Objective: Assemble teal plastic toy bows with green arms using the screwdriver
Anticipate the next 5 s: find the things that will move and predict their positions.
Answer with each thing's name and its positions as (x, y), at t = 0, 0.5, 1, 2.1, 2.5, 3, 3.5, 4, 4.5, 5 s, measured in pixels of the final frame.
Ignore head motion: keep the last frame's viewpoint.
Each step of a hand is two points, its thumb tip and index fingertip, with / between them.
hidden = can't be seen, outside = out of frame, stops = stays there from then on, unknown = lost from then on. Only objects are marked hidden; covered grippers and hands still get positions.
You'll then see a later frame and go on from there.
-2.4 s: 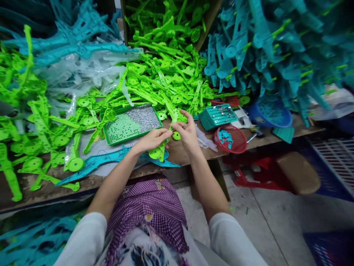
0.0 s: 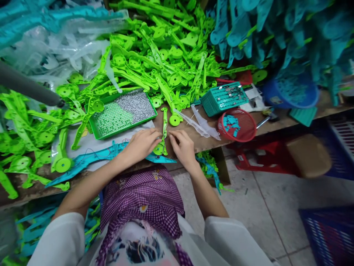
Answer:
left hand: (160, 141)/(162, 137) (155, 139)/(161, 135) (160, 156)/(160, 153) (153, 152)/(159, 150) (150, 156)/(155, 150) (147, 158)/(150, 157) (143, 149)/(150, 146) (145, 147)/(149, 146) (141, 146)/(145, 150) (135, 147)/(145, 151)
right hand: (172, 136)/(167, 132) (178, 153)/(169, 145) (182, 150)/(174, 142) (164, 143)/(161, 141) (163, 142)/(161, 141) (163, 143)/(161, 142) (163, 143)/(162, 143) (151, 160)/(146, 153) stops

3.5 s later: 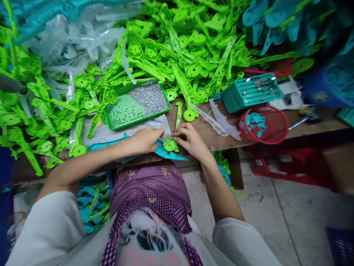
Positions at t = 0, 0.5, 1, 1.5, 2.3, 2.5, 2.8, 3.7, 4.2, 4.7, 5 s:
translucent plastic blade insert: (211, 122) (211, 122) (211, 122) (211, 122) (211, 122) (211, 122) (211, 122) (211, 122) (203, 114) (195, 125) (189, 132)
left hand: (154, 142)/(162, 139) (155, 140)/(160, 139) (152, 139)/(156, 143) (146, 139)/(155, 144) (151, 139)/(151, 144) (152, 140)/(151, 143) (151, 141)/(152, 144) (171, 141)/(174, 138) (171, 141)/(174, 135) stops
right hand: (175, 138)/(173, 138) (161, 154)/(157, 146) (159, 153)/(157, 146) (159, 153)/(158, 146) (160, 154)/(157, 146) (160, 154)/(157, 146) (165, 157)/(161, 148) (190, 137)/(186, 128) (206, 121)/(207, 118) unknown

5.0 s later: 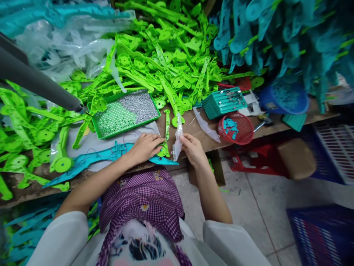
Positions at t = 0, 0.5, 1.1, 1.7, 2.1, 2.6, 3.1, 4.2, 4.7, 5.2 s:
green plastic arm cover with disc: (173, 107) (173, 107) (173, 107) (173, 107) (172, 102) (174, 109) (172, 135) (167, 137) stops
translucent plastic blade insert: (178, 138) (170, 134) stops
right hand: (178, 135)/(177, 137) (170, 132)/(171, 133) (170, 133)/(171, 125) (170, 121)/(168, 114) (169, 120)/(166, 114) (179, 117)/(180, 115) (176, 146)/(176, 148) (169, 147)/(170, 149) (164, 113)/(166, 108) (166, 115)/(166, 112)

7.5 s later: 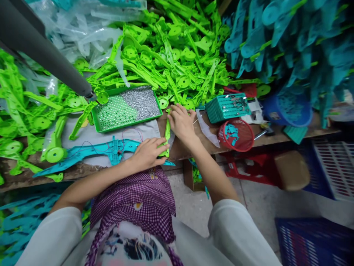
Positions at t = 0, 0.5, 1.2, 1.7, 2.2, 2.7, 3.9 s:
right hand: (169, 115)/(168, 115) (170, 115)/(167, 112) (170, 114)/(167, 110) (171, 114)/(167, 109) (171, 114)/(167, 109) (172, 114)/(167, 111) (177, 129)/(173, 119)

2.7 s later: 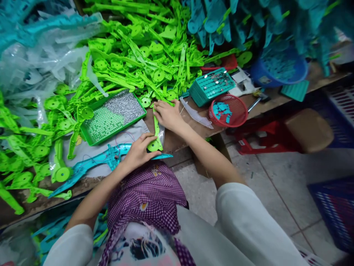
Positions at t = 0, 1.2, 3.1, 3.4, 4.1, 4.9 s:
green plastic arm cover with disc: (157, 132) (158, 130) (151, 115) (154, 130) (153, 116) (154, 126)
gray electric screwdriver: (15, 105) (15, 105) (39, 95) (62, 63) (83, 89) (145, 63)
left hand: (161, 152)/(160, 138) (156, 150)/(156, 143) (153, 141)/(159, 138) (159, 143)/(157, 138) (159, 143)/(158, 136) (161, 145)/(158, 140)
right hand: (155, 111)/(151, 109) (163, 124)/(157, 116) (46, 109)/(62, 108) (68, 82)/(83, 87) (84, 98)/(92, 102) (138, 67)/(144, 74)

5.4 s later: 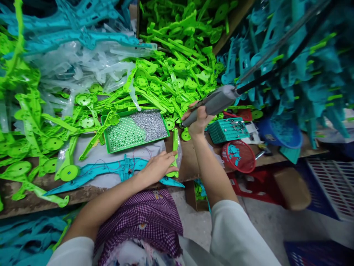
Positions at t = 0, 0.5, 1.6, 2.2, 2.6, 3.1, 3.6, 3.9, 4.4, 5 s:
green plastic arm cover with disc: (175, 149) (175, 149) (175, 149) (176, 148) (175, 149) (175, 149) (176, 153) (177, 155) (175, 155) (174, 157)
gray electric screwdriver: (211, 104) (207, 102) (286, 62) (209, 100) (210, 101) (206, 99) (249, 113) (235, 128) (231, 136) (228, 150)
left hand: (179, 171)/(174, 165) (178, 169)/(173, 166) (177, 170)/(173, 165) (178, 171)/(172, 166) (178, 171)/(172, 167) (178, 170)/(172, 167) (178, 169)/(171, 165) (175, 179)/(174, 164) (170, 176)/(170, 166) (165, 173)/(171, 162)
right hand: (200, 105)/(191, 108) (196, 103)/(186, 106) (321, 74)/(220, 82) (202, 102)/(188, 103) (204, 103)/(189, 103) (198, 102)/(187, 108) (226, 127)/(202, 121) (217, 140)/(196, 138) (213, 150)/(193, 139) (213, 170)/(192, 162)

